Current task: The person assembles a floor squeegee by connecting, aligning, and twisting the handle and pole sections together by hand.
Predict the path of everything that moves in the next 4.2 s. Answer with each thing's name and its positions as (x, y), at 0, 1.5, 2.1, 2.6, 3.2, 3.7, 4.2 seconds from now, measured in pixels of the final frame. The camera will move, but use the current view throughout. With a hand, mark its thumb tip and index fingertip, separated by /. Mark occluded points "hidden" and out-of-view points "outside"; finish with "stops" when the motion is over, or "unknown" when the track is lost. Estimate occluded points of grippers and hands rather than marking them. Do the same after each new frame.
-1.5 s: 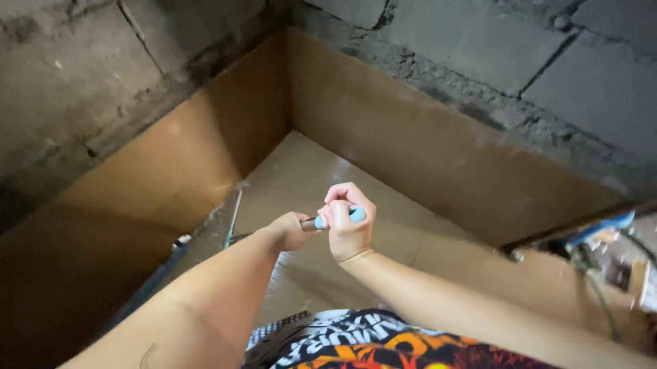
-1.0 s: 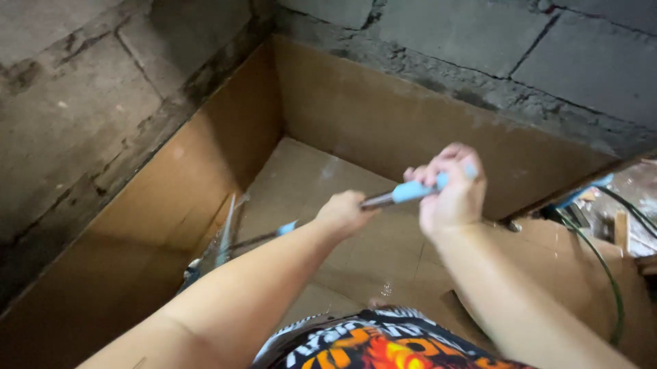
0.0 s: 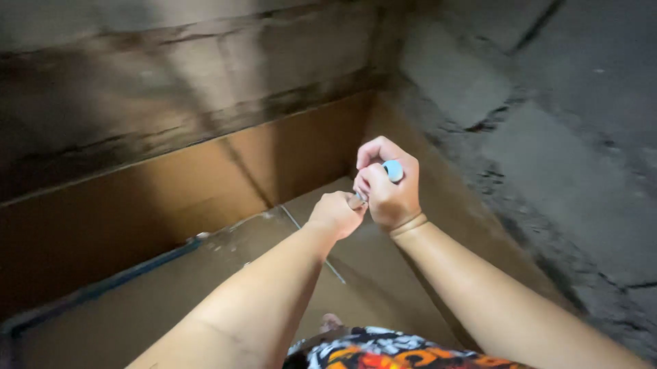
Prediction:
floor squeegee with metal pole and light blue grip: (356, 201) outside (115, 285) (173, 234) (129, 325) (172, 245) outside
left hand: (367, 203)/(359, 210) (116, 356)/(113, 356) (162, 273)/(161, 267) (222, 216)/(214, 215) (163, 318)/(169, 315) (194, 257)/(202, 251) outside
right hand: (369, 170)/(363, 168) outside (71, 299)/(66, 292) (147, 204)/(138, 186) (92, 303)/(88, 300) (149, 206)/(140, 205) outside

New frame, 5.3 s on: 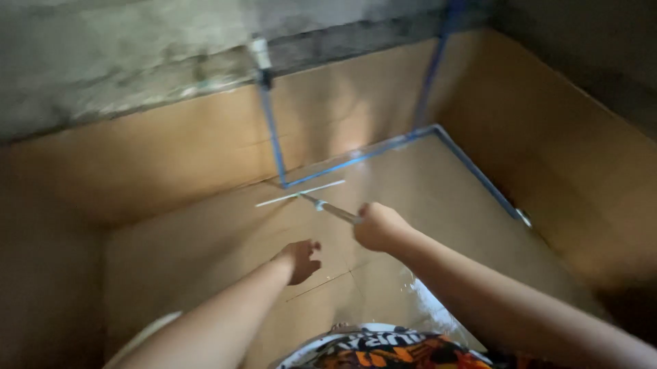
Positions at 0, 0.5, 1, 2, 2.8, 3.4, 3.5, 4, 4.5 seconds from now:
floor squeegee with metal pole and light blue grip: (342, 213) (381, 215) (526, 279) (565, 240) (503, 194) (343, 128) (312, 105) (262, 51) (247, 18)
left hand: (319, 266)/(316, 249) (385, 247)/(379, 215) (532, 291)/(517, 275) (549, 245)/(552, 226) (489, 204)/(492, 209) (356, 121)/(357, 118) (319, 95)/(320, 99) (257, 9)/(253, 0) (252, 14)/outside
right hand: (363, 222)/(362, 219) (410, 225)/(416, 220) (627, 291)/(646, 280) (630, 208)/(645, 189) (548, 168)/(530, 157) (339, 74)/(336, 73) (326, 51)/(321, 52) (297, 54)/(287, 48) (306, 62)/(302, 58)

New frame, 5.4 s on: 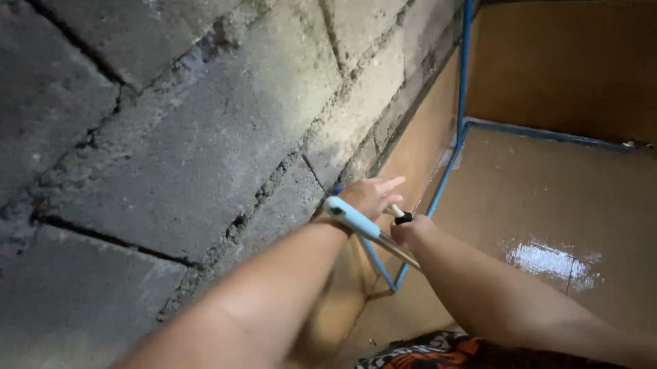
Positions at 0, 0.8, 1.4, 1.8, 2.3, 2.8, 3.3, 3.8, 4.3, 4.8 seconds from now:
floor squeegee with metal pole and light blue grip: (390, 246) (406, 257) (408, 254) (411, 257) (412, 258) (405, 264) stops
left hand: (395, 197)/(400, 180) (407, 188)/(392, 185) (402, 185)/(390, 187) (403, 188)/(390, 188) (401, 193)/(391, 190) (390, 205)/(395, 180) (393, 207)/(400, 183) (394, 208)/(400, 182) (393, 207)/(399, 183) (391, 208)/(404, 189)
right hand: (417, 206)/(406, 207) (421, 205)/(413, 208) (418, 204)/(412, 209) (422, 207)/(416, 210) (418, 204)/(415, 207) (432, 200)/(425, 206) (432, 196)/(427, 203) (417, 204)/(419, 209) (431, 197)/(425, 202) (427, 193)/(423, 200)

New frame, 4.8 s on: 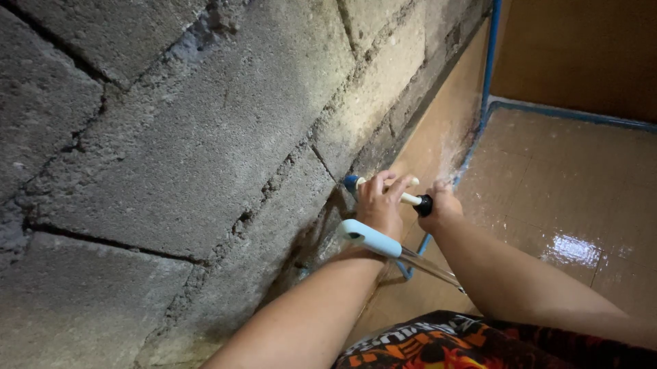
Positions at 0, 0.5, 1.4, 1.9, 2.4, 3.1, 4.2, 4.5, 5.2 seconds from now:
floor squeegee with metal pole and light blue grip: (411, 257) (411, 259) (430, 237) (467, 254) (523, 293) outside outside outside outside
left hand: (397, 198)/(411, 179) (403, 199)/(415, 195) (358, 213)/(360, 210) (472, 221)/(473, 213) (527, 299)/(508, 291) outside outside outside outside
right hand: (436, 181)/(431, 188) (438, 182)/(434, 185) (427, 216)/(417, 222) (449, 230)/(455, 207) (521, 240)/(537, 250) outside outside outside outside

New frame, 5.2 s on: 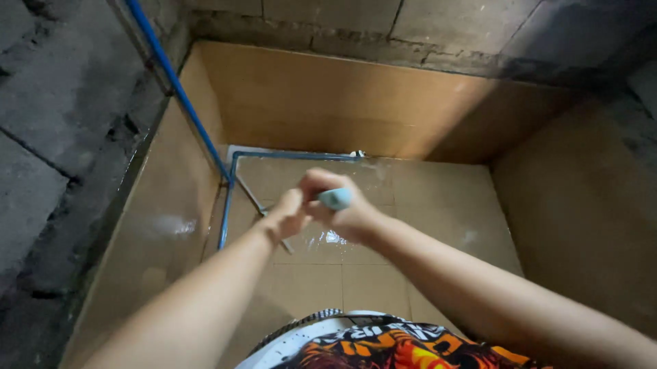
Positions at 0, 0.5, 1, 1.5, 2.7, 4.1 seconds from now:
floor squeegee with metal pole and light blue grip: (298, 207) (337, 190) (499, 238) (560, 337) (418, 168) (597, 177)
left hand: (317, 191)/(325, 193) (360, 192)/(364, 190) (483, 248)/(490, 250) (511, 340)/(519, 353) (412, 186)/(415, 179) (604, 181)/(599, 180)
right hand: (309, 209)/(302, 197) (356, 196)/(352, 187) (588, 233)/(591, 213) outside (450, 161)/(446, 165) outside/(656, 154)

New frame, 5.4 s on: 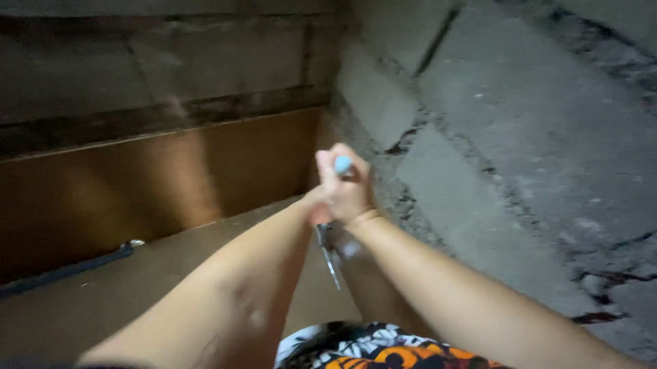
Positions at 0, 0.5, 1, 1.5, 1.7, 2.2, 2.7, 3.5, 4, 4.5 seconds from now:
floor squeegee with metal pole and light blue grip: (328, 205) (322, 196) (285, 210) outside outside outside (22, 307) outside outside outside
left hand: (360, 196)/(357, 199) (331, 206)/(321, 208) (313, 205)/(310, 205) (83, 351)/(79, 356) outside outside (48, 274)/(47, 273) outside outside outside
right hand: (323, 151)/(333, 165) (340, 140)/(348, 156) (274, 164)/(287, 181) outside outside outside outside outside outside outside

